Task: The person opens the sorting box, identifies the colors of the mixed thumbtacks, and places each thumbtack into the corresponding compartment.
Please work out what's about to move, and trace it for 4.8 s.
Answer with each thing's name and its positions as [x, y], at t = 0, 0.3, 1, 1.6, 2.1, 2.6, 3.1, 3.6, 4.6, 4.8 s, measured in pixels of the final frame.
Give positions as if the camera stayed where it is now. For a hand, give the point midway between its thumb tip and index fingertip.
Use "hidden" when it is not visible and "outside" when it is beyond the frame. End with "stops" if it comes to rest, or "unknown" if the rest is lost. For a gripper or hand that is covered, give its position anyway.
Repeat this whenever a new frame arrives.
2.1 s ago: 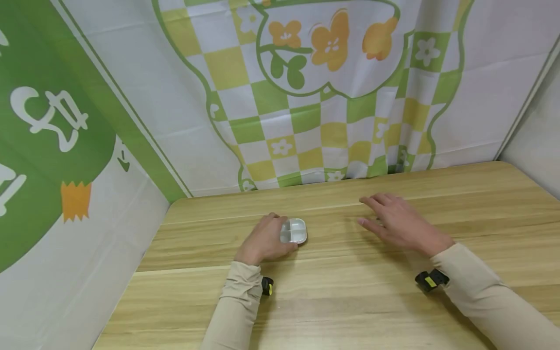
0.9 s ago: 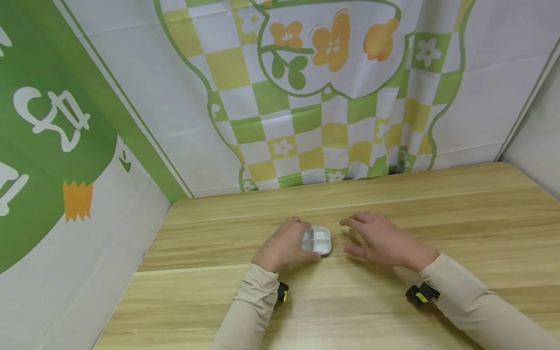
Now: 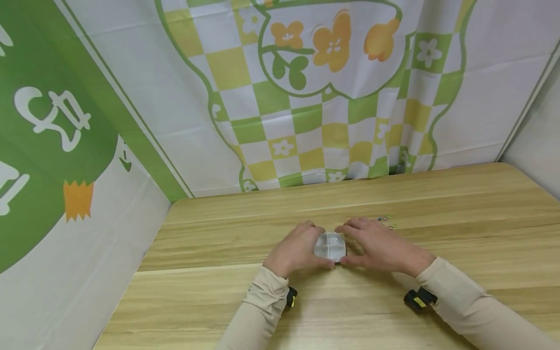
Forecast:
left hand: [320, 247] [321, 248] [319, 248] [313, 252] stops

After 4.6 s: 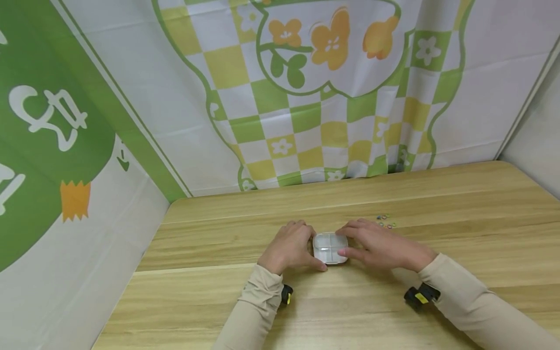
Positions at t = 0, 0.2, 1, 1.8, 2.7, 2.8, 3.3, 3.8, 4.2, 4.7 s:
right hand: [328, 242] [328, 240] [328, 239] [331, 239] [331, 233] [331, 233] [330, 231] [331, 229] stops

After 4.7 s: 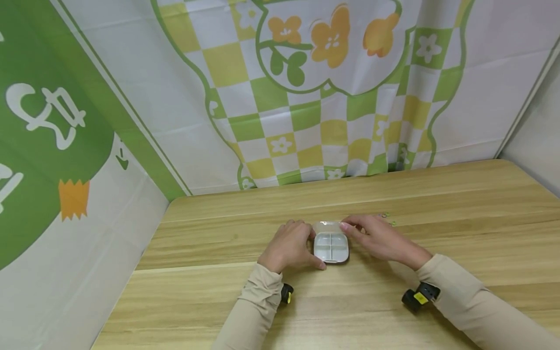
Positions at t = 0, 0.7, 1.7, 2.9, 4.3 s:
right hand: [331, 224] [333, 224] [335, 224] [336, 226] [342, 216]

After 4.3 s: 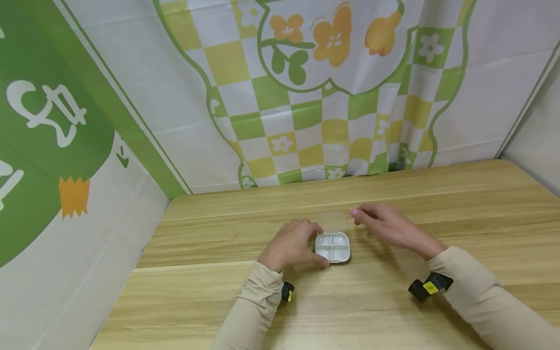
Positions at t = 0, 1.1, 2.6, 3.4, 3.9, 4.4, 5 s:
right hand: [343, 215] [363, 217] [377, 222] [380, 227] stops

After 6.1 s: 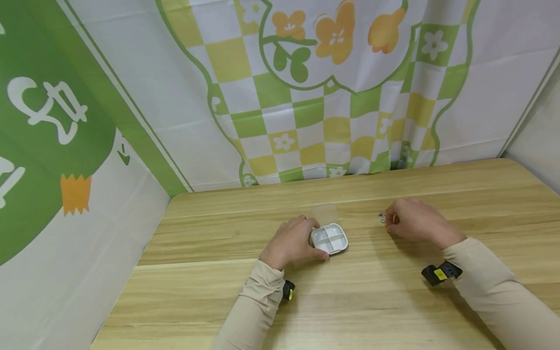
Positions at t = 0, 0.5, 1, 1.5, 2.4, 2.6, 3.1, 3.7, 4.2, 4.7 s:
orange thumbtack: hidden hidden hidden hidden [348, 232] [345, 234] [340, 236] [337, 238] stops
right hand: [377, 228] [375, 227] [371, 226] [357, 226] [341, 232] [339, 233] [333, 234] [330, 237] stops

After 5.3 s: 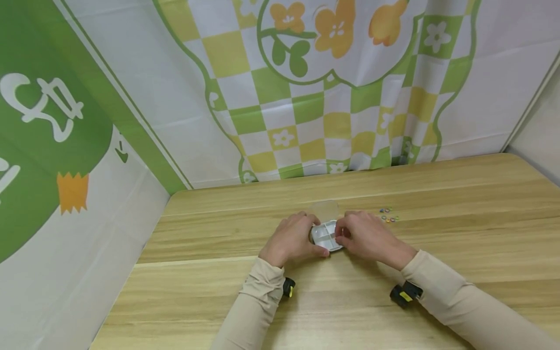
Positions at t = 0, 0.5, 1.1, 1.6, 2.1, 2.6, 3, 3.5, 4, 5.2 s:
right hand: [329, 237] [330, 235] [335, 230] [343, 226] [346, 225] [350, 224] [355, 223] [362, 220] [369, 217] [377, 218]

